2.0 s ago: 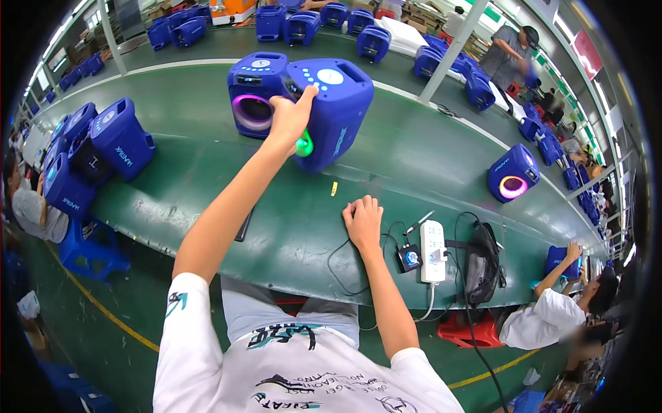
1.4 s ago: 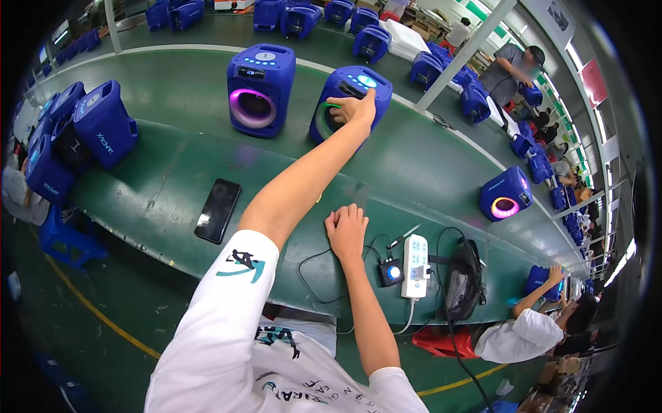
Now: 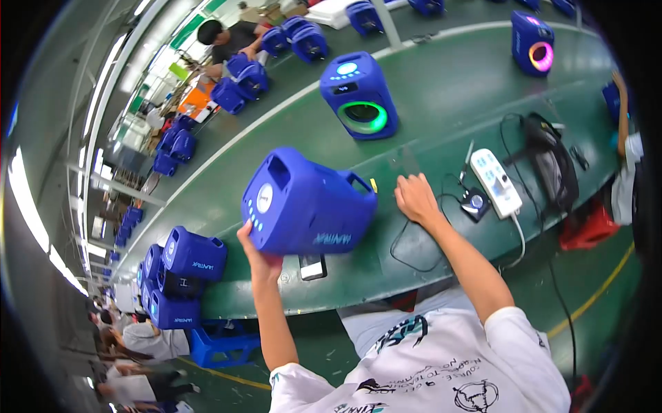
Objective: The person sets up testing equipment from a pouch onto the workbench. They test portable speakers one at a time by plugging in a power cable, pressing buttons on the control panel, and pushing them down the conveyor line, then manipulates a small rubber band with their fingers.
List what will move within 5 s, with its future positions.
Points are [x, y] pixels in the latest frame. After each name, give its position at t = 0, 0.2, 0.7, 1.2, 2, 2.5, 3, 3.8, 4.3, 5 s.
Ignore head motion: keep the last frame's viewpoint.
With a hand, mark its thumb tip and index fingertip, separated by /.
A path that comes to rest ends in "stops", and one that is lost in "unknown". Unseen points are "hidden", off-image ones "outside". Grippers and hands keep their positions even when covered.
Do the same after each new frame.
blue portable speaker: [308, 204] [326, 243] [317, 251] [305, 256] [322, 252] [323, 251] [317, 253] [317, 249] stops
thin black cable: [398, 253] [402, 257] [439, 226] [439, 255] [427, 265] stops
left hand: [246, 220]/[269, 207] [258, 243]/[281, 232] [253, 254]/[275, 239] [245, 259]/[267, 247] [256, 251]/[276, 240] [256, 250]/[278, 238] [252, 252]/[272, 236] [278, 245]/[273, 225] [307, 241]/[299, 235] [259, 267]/[254, 247]
right hand: [398, 187]/[403, 187] [402, 185]/[405, 184] [374, 246]/[369, 238] [332, 253]/[332, 248] [395, 190]/[395, 188] [394, 197]/[398, 195] [343, 233]/[340, 229] [356, 231]/[344, 212] [359, 227]/[354, 224] [363, 221]/[361, 243]

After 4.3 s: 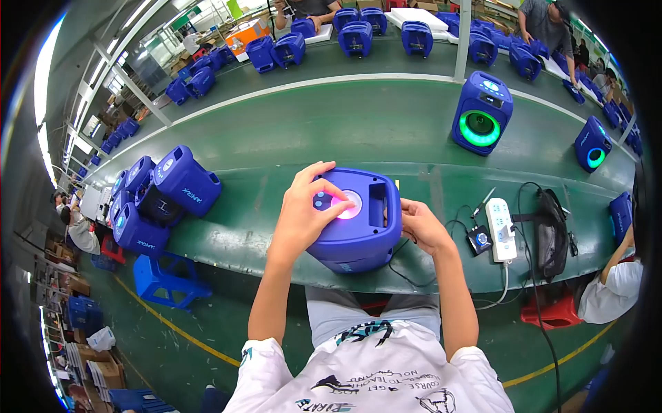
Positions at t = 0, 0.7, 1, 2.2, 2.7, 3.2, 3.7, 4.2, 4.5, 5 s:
blue portable speaker: [353, 219] [351, 216] [349, 216] [348, 215] [355, 216] [364, 213] stops
left hand: [346, 205]/[341, 196] [288, 212]/[285, 190] [311, 225]/[310, 215] [309, 224]/[309, 211] [315, 230]/[314, 196] [334, 244]/[340, 209] [343, 254]/[346, 217] stops
right hand: [389, 214]/[384, 210] [405, 208]/[387, 229] [383, 215]/[387, 226] [382, 218]/[387, 230] [390, 215]/[395, 227] [406, 209]/[408, 221] [411, 205]/[405, 214] stops

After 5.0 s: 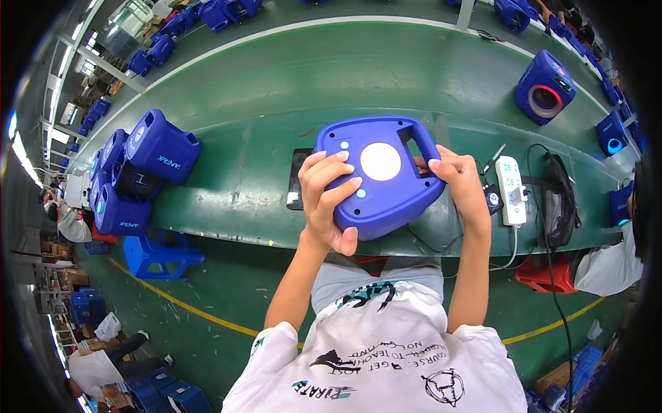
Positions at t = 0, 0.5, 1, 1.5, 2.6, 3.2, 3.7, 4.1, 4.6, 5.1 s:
blue portable speaker: [379, 177] [378, 179] [378, 177] [378, 178] [376, 176] [380, 189] [355, 180] [346, 62] [328, 40] [406, 38]
thin black cable: [424, 245] [424, 245] [424, 245] [424, 245] hidden [420, 235] [416, 225] [415, 226] [420, 234] [423, 236]
left hand: [359, 226]/[356, 181] [359, 226]/[357, 180] [359, 226]/[356, 180] [358, 226]/[356, 180] [347, 198]/[319, 172] [337, 201]/[325, 178] [289, 203]/[306, 195] [306, 51]/[316, 70] [346, 13]/[330, 49] [376, 282]/[377, 291]
right hand: [431, 162]/[422, 172] [431, 162]/[424, 174] [431, 162]/[424, 172] [431, 161]/[424, 173] [414, 161]/[414, 161] [441, 144]/[441, 152] [433, 167]/[439, 167] [434, 163]/[440, 163] stops

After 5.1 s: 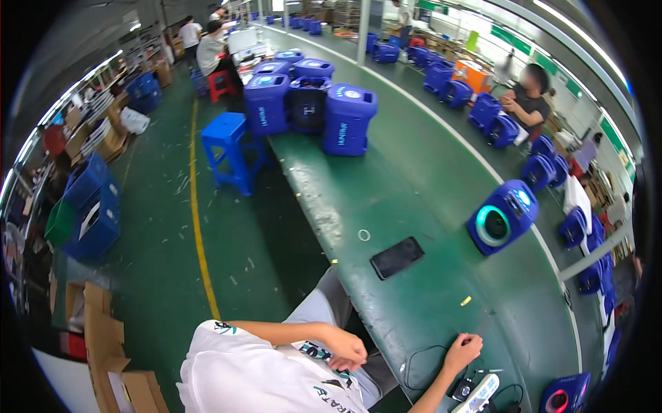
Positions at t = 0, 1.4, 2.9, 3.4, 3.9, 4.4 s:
thin black cable: [409, 367] [423, 334] [469, 328] stops
black smartphone: [397, 257] [397, 257] [401, 259] [389, 226] [381, 210] [374, 204]
left hand: [365, 358]/[355, 363] [361, 320]/[362, 313] [391, 269]/[397, 241] [383, 242]/[380, 215] [377, 222]/[370, 196] [369, 236]/[368, 224]
right hand: [466, 335]/[466, 340] [460, 328]/[462, 324] [417, 297]/[420, 294] stops

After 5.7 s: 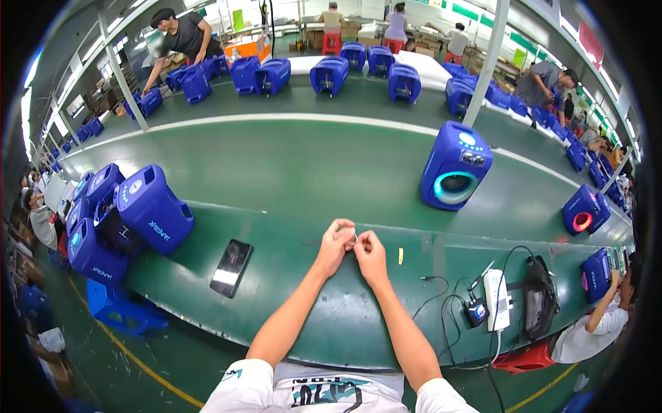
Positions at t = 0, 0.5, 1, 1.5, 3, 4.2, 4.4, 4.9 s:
small pale rubber band: [352, 236] [364, 239] [355, 247] [373, 246] [348, 225] [349, 226] [351, 227] [354, 234]
left hand: [352, 230]/[351, 225] [362, 241]/[359, 229] [362, 235]/[354, 231] [370, 240]/[363, 238] [345, 225]/[343, 225] [343, 222]/[349, 226] [343, 223]/[349, 229] [350, 236]/[349, 248]
right hand: [357, 241]/[359, 243] [374, 238]/[375, 243] [353, 254]/[351, 252] [374, 234]/[358, 238] [357, 229]/[350, 227] [356, 226]/[363, 230] stops

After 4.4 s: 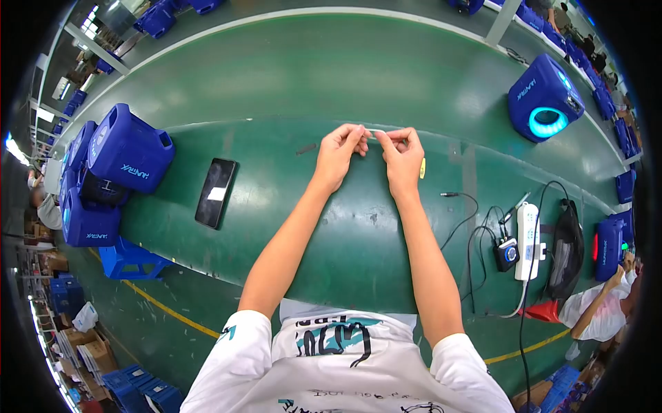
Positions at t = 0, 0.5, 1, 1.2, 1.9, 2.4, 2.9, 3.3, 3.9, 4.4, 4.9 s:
small pale rubber band: [371, 132] [375, 143] [379, 143] [374, 147] [372, 142] [374, 137] [366, 132] [359, 128] [377, 147] [382, 153] [387, 159]
left hand: [360, 127]/[368, 135] [371, 147]/[369, 162] [377, 153]/[382, 166] [371, 153]/[383, 169] [368, 144]/[368, 152] [364, 140]/[367, 143] [360, 132]/[361, 137] [350, 127]/[361, 137] [369, 155]/[375, 167] [388, 163]/[400, 168] [385, 155]/[409, 169]
right hand: [378, 133]/[388, 138] [376, 133]/[385, 139] [374, 132]/[384, 136] [367, 133]/[377, 135] [367, 140]/[370, 137] [369, 136]/[373, 137] [369, 133]/[369, 132] [368, 132]/[367, 132] [369, 136]/[376, 143] [368, 139]/[387, 153] [374, 137]/[393, 153]

